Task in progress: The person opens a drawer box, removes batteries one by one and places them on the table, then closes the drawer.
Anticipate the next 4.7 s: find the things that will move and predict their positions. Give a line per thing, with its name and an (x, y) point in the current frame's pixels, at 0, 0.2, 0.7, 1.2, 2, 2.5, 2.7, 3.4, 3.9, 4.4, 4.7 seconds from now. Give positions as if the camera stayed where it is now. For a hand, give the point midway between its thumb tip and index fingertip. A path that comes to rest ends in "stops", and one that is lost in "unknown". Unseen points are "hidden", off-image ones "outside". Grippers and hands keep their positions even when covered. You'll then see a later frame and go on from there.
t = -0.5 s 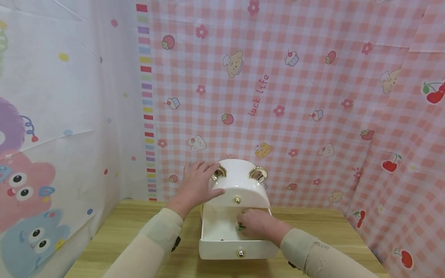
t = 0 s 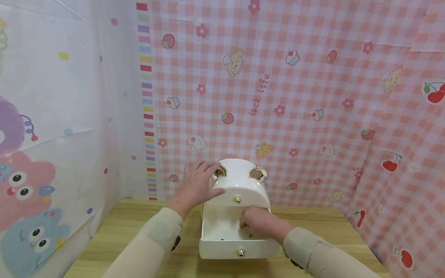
light green battery: (245, 226) (248, 227) (248, 227) (246, 225) (249, 223) (258, 220) (261, 219) (288, 216) (297, 222) (300, 235) (298, 242)
right hand: (242, 226) (248, 228) (247, 230) (242, 226) (245, 221) (253, 217) (256, 216) (281, 212) (290, 217) (292, 228) (292, 235)

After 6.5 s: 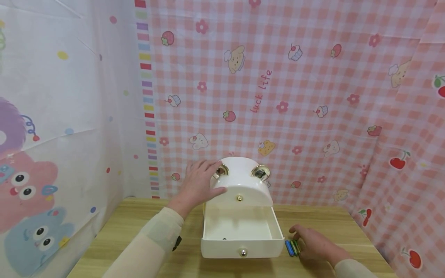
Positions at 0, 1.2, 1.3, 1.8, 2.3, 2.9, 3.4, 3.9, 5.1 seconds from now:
right hand: (292, 240) (295, 236) (296, 233) (295, 225) (289, 219) (273, 216) (256, 219) (249, 231) (222, 238)

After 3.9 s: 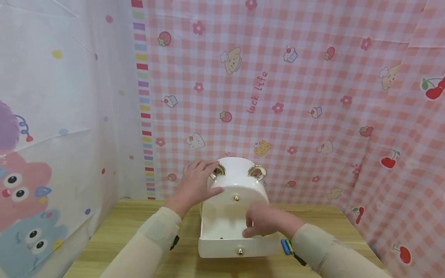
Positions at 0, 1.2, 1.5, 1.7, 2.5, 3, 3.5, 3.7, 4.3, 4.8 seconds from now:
dark green battery: (222, 239) hidden hidden hidden (220, 234) (220, 232) (222, 231) (223, 230) (230, 225) (236, 219)
right hand: (246, 230) (219, 237) (217, 235) (218, 234) (219, 234) (221, 231) (220, 232) (221, 231) (229, 222) (235, 217)

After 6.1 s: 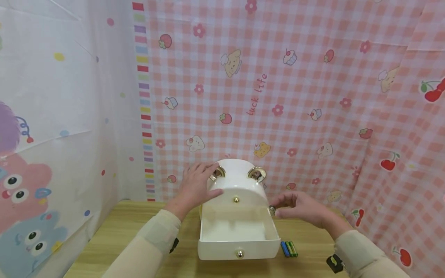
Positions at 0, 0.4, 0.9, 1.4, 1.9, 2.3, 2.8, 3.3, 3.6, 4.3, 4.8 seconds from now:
dark green battery: (273, 210) (282, 211) (288, 211) (293, 214) (301, 217) (306, 224) (304, 233) (303, 240) (302, 243) (300, 244) (299, 246)
right hand: (270, 206) (277, 205) (283, 202) (285, 205) (292, 211) (296, 219) (295, 227) (295, 233) (294, 236) (293, 237) (292, 239)

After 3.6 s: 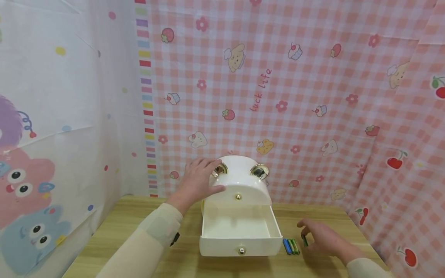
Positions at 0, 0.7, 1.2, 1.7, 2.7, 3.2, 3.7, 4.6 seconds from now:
right hand: (297, 234) (295, 235) (294, 237) (293, 238) (292, 239) (292, 238) (284, 241) (264, 261)

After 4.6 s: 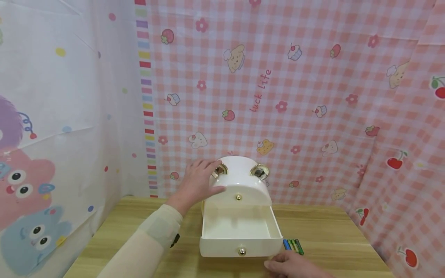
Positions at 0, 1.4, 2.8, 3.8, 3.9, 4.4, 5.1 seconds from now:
white drawer with gold knob: (239, 233) (240, 233) (239, 231) (237, 226) (237, 225) (237, 221) (236, 217)
right hand: (264, 262) (242, 247) (235, 245) (234, 238) (234, 237) (233, 231) (232, 223)

